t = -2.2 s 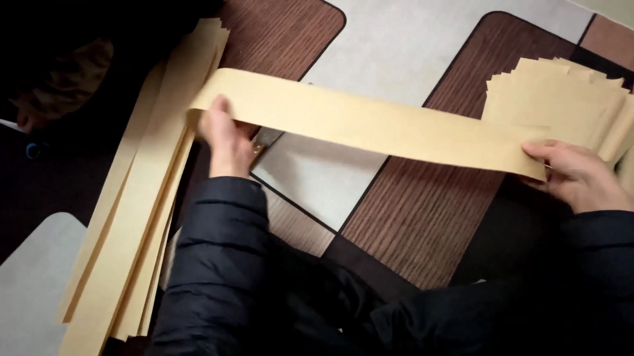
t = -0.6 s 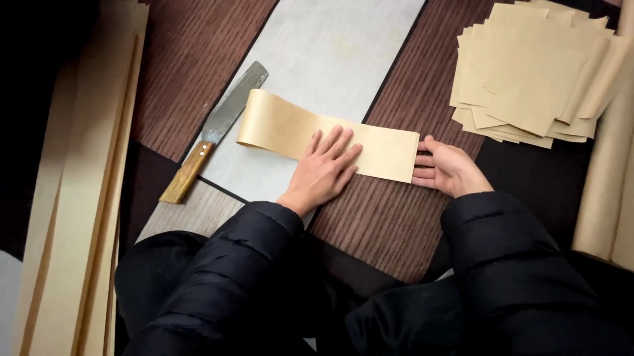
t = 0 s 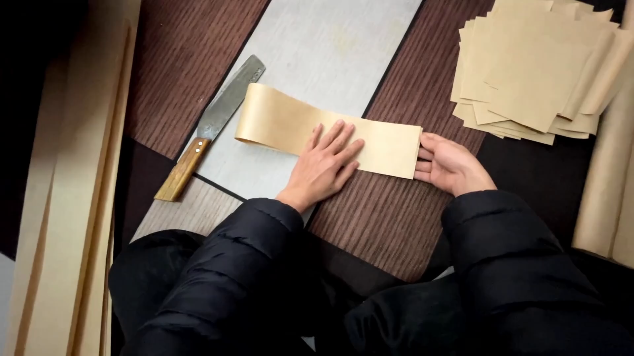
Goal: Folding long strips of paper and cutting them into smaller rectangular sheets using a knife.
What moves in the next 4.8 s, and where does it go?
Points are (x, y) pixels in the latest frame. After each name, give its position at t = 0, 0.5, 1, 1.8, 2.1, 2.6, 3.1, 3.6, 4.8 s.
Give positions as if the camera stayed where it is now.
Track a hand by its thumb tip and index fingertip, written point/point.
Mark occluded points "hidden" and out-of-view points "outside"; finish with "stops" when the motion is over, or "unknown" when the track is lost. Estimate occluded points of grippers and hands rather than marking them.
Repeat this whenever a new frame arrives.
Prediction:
brown paper strip: (329, 134) (329, 135) (328, 135) (330, 136) (329, 138) (329, 137) (364, 131) (392, 131) (392, 136)
left hand: (357, 163)/(364, 140) (360, 165)/(366, 141) (361, 164)/(366, 141) (362, 164)/(367, 142) (362, 165)/(367, 142) (362, 165)/(367, 141) (353, 145)/(354, 118) (315, 135)/(313, 108) (309, 126)/(314, 100)
right hand: (422, 135)/(414, 134) (421, 135)/(413, 133) (408, 138)/(414, 140) (410, 141)/(413, 143) (408, 141)/(412, 144) (410, 141)/(414, 144) (442, 128)/(451, 134) (481, 133)/(478, 136) (481, 140)/(476, 145)

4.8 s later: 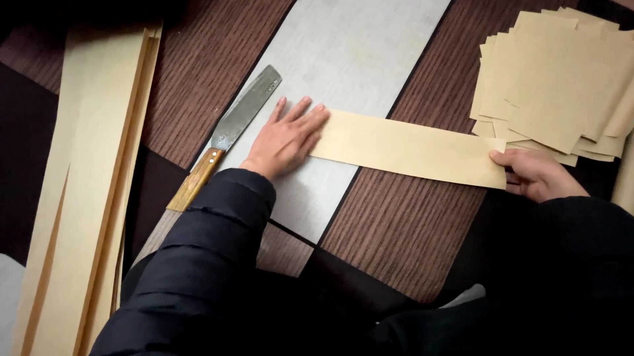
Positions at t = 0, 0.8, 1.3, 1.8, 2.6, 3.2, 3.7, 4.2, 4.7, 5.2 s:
brown paper strip: (404, 148) (413, 159) (402, 171) (394, 175) (417, 231) (411, 247) (424, 239) (423, 217) (422, 214) (447, 185)
left hand: (320, 135)/(326, 109) (327, 163)/(332, 113) (318, 167)/(330, 134) (312, 173)/(315, 137) (353, 185)/(346, 177) (358, 194)/(357, 197) (351, 189)/(353, 196) (329, 163)/(337, 169) (327, 163)/(328, 175) (273, 157)/(270, 143)
right hand: (496, 155)/(491, 160) (502, 163)/(503, 169) (490, 155)/(505, 133) (394, 200)/(393, 169) (369, 181)/(385, 114) (364, 178)/(361, 175) (395, 154)/(396, 153) (410, 197)/(411, 190) (402, 192)/(413, 199) (443, 171)/(449, 177)

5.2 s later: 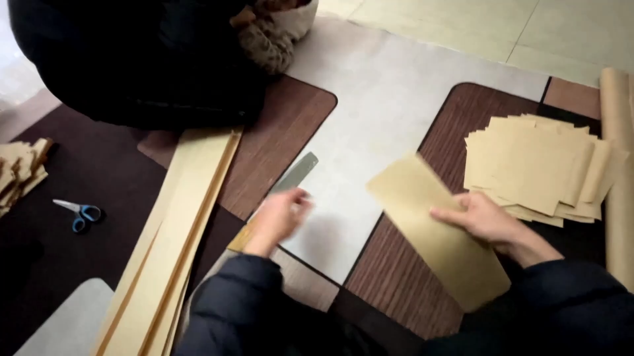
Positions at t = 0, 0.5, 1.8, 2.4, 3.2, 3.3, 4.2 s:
knife with wooden handle: (282, 186) (282, 192) (322, 189) (320, 189) (320, 186) (319, 186) (332, 183)
brown paper strip: (439, 230) (446, 203) (484, 191) (485, 190) (483, 191) (483, 190) (422, 198)
left hand: (306, 206)/(304, 198) (263, 213)/(261, 203) (322, 197)/(312, 182) (320, 197)/(312, 182) (318, 195)/(309, 179) (318, 195)/(309, 179) (332, 191)/(321, 172)
right hand: (434, 218)/(440, 225) (461, 196)/(456, 212) (496, 175)/(487, 188) (497, 175)/(488, 188) (496, 174)/(485, 187) (495, 174)/(485, 187) (426, 191)/(430, 198)

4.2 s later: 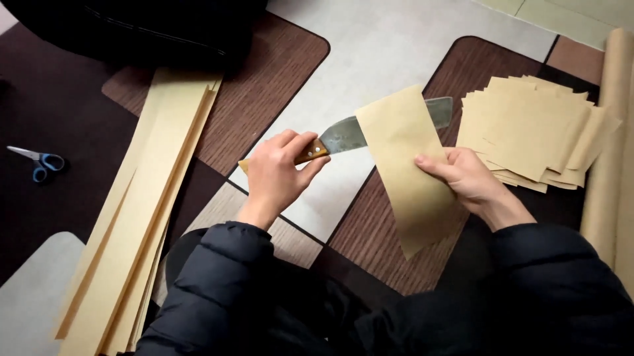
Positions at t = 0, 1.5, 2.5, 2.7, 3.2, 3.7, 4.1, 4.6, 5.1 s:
knife with wooden handle: (344, 136) (314, 138) (317, 137) (293, 141) (347, 142) (291, 139) (339, 146) (286, 131) (246, 163)
brown paper strip: (414, 170) (408, 173) (406, 176) (405, 179) (403, 184) (404, 189) (403, 193) (402, 195) (417, 187)
left hand: (326, 159)/(315, 138) (292, 158)/(283, 135) (295, 156)/(286, 132) (271, 160)/(262, 136) (329, 159)/(322, 137) (270, 161)/(263, 137) (320, 166)/(313, 143) (269, 158)/(258, 135) (237, 185)/(227, 176)
right hand: (419, 163)/(422, 170) (420, 164)/(424, 172) (416, 169)/(420, 178) (415, 171)/(420, 180) (409, 178)/(416, 187) (411, 179)/(418, 187) (410, 185)/(419, 194) (409, 190)/(417, 196) (420, 178)/(421, 177)

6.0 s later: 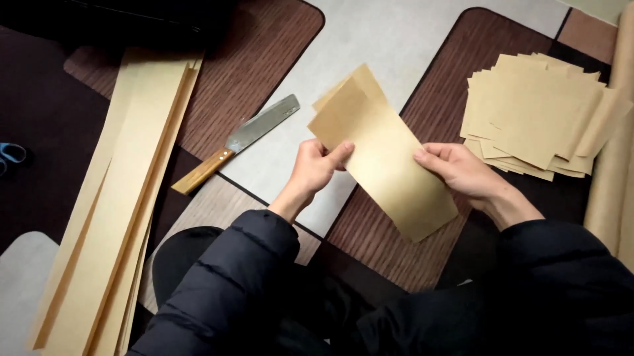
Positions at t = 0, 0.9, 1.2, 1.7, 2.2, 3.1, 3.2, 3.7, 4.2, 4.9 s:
brown paper strip: (384, 160) (349, 133) (337, 136) (359, 170) (361, 175) stops
brown paper strip piece: (337, 91) (438, 169) stops
left hand: (354, 144)/(351, 153) (305, 121)/(303, 120) (277, 127)/(280, 127) (369, 186)/(382, 160) (386, 203)/(387, 175) (337, 177)/(338, 150) (337, 178)/(337, 151) (337, 178)/(337, 151) stops
right hand: (421, 156)/(412, 163) (412, 189)/(417, 177) (408, 157)/(411, 161) (397, 171)/(401, 178) (397, 164)/(400, 179) (395, 173)/(399, 179) stops

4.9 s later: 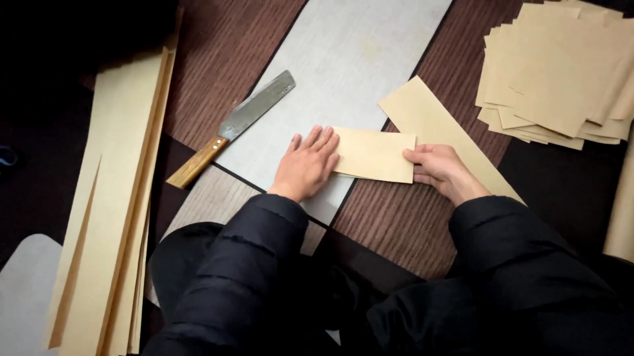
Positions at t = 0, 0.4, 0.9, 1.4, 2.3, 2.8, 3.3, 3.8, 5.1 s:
knife with wooden handle: (231, 130) (231, 130) (231, 130) (231, 130) (231, 130) (231, 130) (231, 130) (231, 130) (240, 118)
brown paper strip: (368, 155) (366, 156) (365, 154) (366, 154) (373, 136) (395, 207) (391, 214) (393, 193) (451, 110)
left hand: (336, 158)/(337, 135) (330, 146)/(334, 133) (327, 140)/(331, 115) (331, 156)/(333, 118) (325, 125)/(323, 118) (368, 176)/(362, 183) (377, 180)/(367, 204) (366, 163)/(359, 191) (234, 133)/(224, 133)
right hand: (404, 150)/(411, 155) (403, 152)/(409, 157) (405, 151)/(411, 157) (407, 151)/(412, 155) (420, 131)/(425, 135) (382, 167)/(384, 136) (383, 164)/(380, 172) (407, 135)/(401, 144) (468, 129)/(457, 141)

